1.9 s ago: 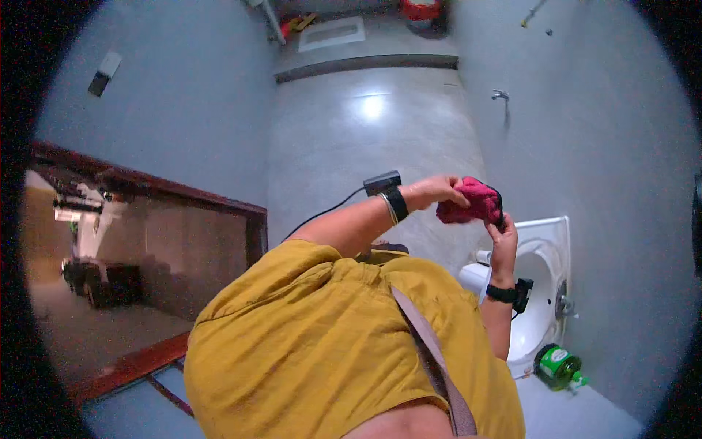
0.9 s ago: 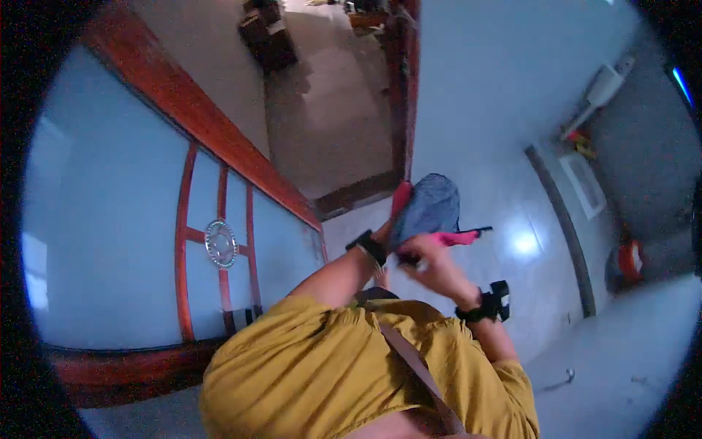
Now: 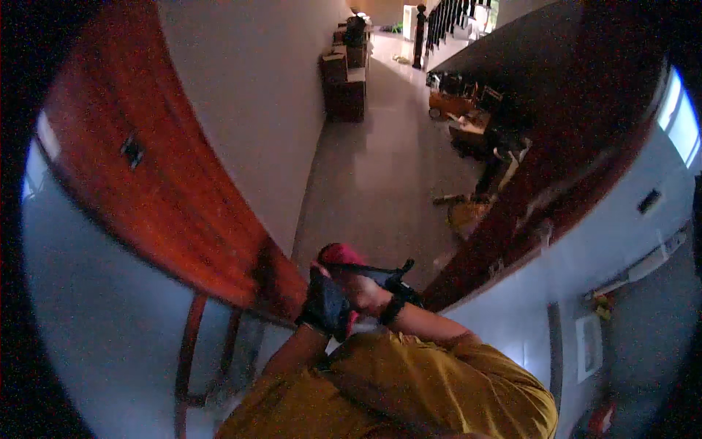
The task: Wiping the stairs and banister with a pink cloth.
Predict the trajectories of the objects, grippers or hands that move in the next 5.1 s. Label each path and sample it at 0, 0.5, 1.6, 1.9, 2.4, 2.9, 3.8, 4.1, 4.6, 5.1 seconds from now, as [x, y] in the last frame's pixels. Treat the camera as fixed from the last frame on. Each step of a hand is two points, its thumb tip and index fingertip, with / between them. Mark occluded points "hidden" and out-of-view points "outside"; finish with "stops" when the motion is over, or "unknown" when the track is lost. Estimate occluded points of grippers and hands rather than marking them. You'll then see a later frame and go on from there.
pink and grey cleaning cloth: [338, 283] [350, 188] [404, 76] [400, 78] [404, 58] [396, 50] [425, 25] [433, 20] [446, 8] outside
left hand: [323, 258]/[337, 251] [349, 173]/[357, 172] [395, 74]/[394, 74] [388, 76]/[387, 85] [394, 63]/[392, 68] [377, 50]/[376, 53] [407, 39]/[407, 41] [410, 38]/[410, 40] [417, 33]/[417, 35] [426, 34]/[426, 36]
right hand: [331, 261]/[318, 257] [347, 187]/[337, 181] [389, 67]/[384, 65] [379, 64]/[377, 62] [392, 42]/[390, 42] [385, 36]/[383, 36] [419, 25]/[419, 24] [429, 20]/[432, 18] [445, 7]/[449, 4] outside

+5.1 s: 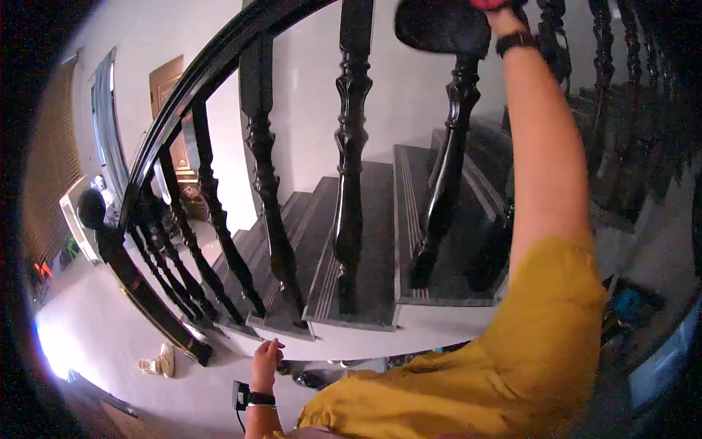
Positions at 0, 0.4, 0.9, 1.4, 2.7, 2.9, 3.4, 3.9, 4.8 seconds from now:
pink and grey cleaning cloth: [455, 20] [450, 49] [444, 209] [414, 283] [373, 206] [366, 193] [342, 280] [345, 317] [252, 95]
left hand: [272, 342]/[280, 351] [284, 330]/[289, 339] [299, 338]/[301, 348] [305, 339]/[306, 349] [276, 344]/[279, 354] [280, 346]/[284, 355] [279, 358]/[282, 368] [280, 362]/[280, 361] [238, 351]/[244, 360]
right hand: [455, 0]/outside [445, 21]/[461, 12] [432, 195]/[447, 193] [400, 268]/[411, 269] unknown

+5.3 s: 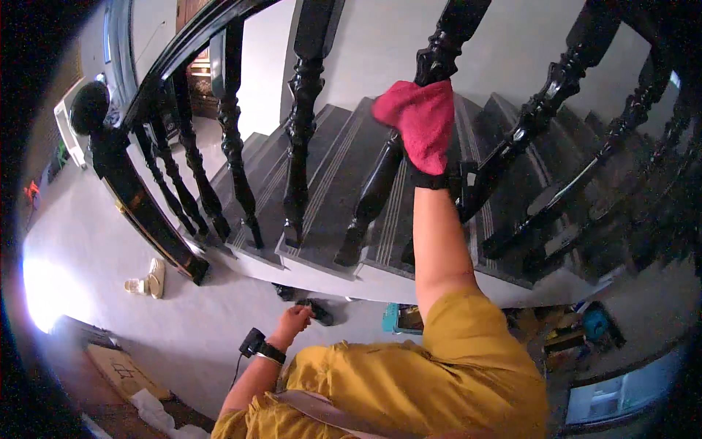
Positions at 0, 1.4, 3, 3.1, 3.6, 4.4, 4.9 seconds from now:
pink and grey cleaning cloth: [421, 121] [375, 199] [352, 16] [329, 41] [311, 150] [287, 243] [286, 149]
left hand: [307, 307]/[310, 317] [307, 313]/[310, 323] [211, 244]/[213, 255] [214, 245]/[216, 256] [238, 263]/[239, 274] [223, 280]/[223, 290] [230, 256]/[231, 265]
right hand: [410, 91]/[417, 86] [370, 163]/[351, 163] outside [282, 11]/[301, 1] [315, 114]/[316, 118] [278, 234]/[285, 224] [269, 144]/[279, 131]

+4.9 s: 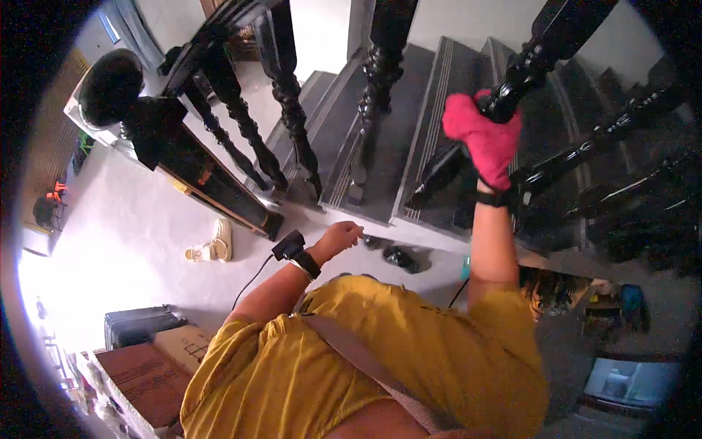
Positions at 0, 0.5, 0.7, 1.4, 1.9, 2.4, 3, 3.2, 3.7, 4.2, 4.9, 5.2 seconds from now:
pink and grey cleaning cloth: [485, 134] [580, 28] [589, 29] hidden [634, 83] [489, 29] [252, 66] [248, 97] [268, 56] [290, 133] [298, 182] [264, 159]
left hand: [358, 230]/[357, 239] [335, 218]/[335, 227] [331, 217]/[333, 227] [212, 75]/[208, 70] [106, 84]/[89, 89] [114, 122]/[96, 122] [162, 137]/[161, 130] [160, 134]/[158, 128] [159, 135]/[158, 129] [157, 135]/[158, 130] [146, 136]/[147, 131] [154, 136]/[156, 130]
right hand: [464, 123]/[466, 105] [588, 2]/outside outside/[579, 1] unknown

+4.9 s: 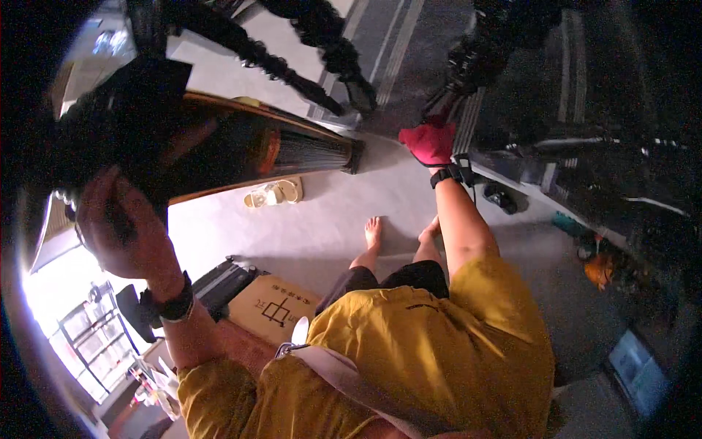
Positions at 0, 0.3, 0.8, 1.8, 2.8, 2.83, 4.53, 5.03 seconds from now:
pink and grey cleaning cloth: [429, 143] [392, 128] outside [368, 115] [672, 331] hidden hidden hidden
left hand: [114, 183]/[108, 174] [128, 177]/[122, 167] [132, 185]/[122, 179] [100, 211]/[92, 207] [285, 205]/[268, 180] [338, 218]/[347, 195] unknown
right hand: [400, 123]/[408, 115] [366, 108]/[371, 92] [178, 12]/outside [345, 106]/[356, 97] [665, 341]/[674, 334] unknown

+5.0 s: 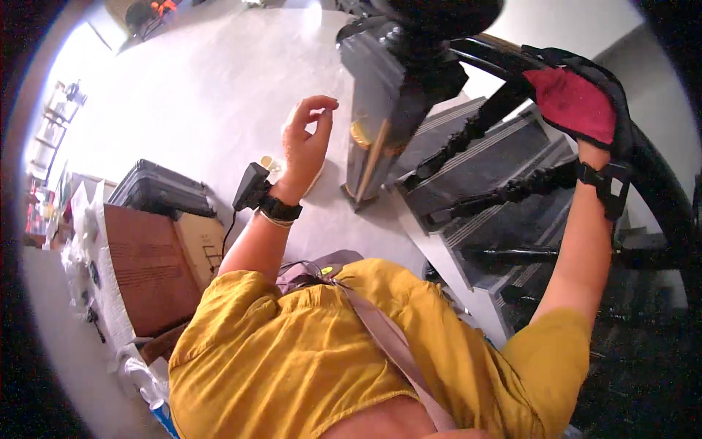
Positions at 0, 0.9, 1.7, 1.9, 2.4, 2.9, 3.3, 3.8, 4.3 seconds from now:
pink and grey cleaning cloth: [577, 99] [428, 112] [505, 0] outside [373, 2] [386, 104] [411, 109] [332, 80] [316, 31]
left hand: [324, 113]/[330, 106] [302, 82]/[308, 79] [395, 58]/[399, 20] [392, 54]/[398, 22] outside [341, 7]/[357, 5] [372, 32]/[379, 27] [325, 65]/[345, 72] [308, 16]/[330, 18]
right hand: [577, 102]/[592, 89] [410, 82]/[420, 77] outside outside [339, 12]/outside [386, 88]/[402, 74] [398, 91]/[433, 70] [337, 76]/[338, 40] [363, 78]/[363, 63]

